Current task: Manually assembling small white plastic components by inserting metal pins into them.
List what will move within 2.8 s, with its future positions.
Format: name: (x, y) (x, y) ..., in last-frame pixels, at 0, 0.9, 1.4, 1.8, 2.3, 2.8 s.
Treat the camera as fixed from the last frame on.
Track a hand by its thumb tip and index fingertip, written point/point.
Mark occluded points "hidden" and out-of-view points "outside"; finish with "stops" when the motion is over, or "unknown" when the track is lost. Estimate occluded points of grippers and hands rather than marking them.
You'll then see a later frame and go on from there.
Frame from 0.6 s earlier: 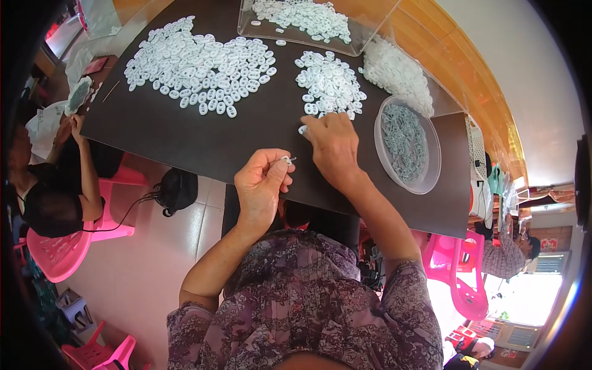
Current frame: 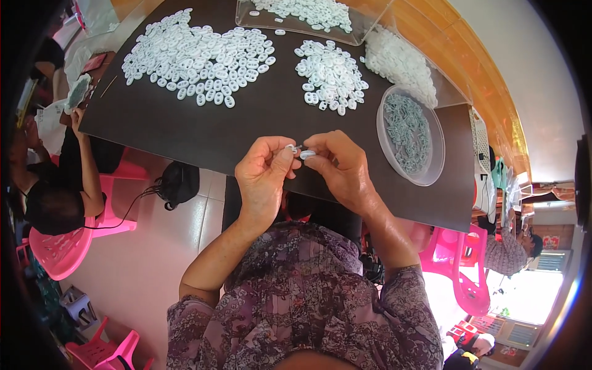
white oval plastic piece with metal pin: (292, 149) (298, 161) (298, 163) (297, 161) (302, 160) (306, 165)
left hand: (288, 148)/(293, 144) (296, 163)/(299, 151) (296, 165)/(298, 153) (297, 164)/(298, 147) (299, 163)/(300, 143) (303, 163)/(304, 149)

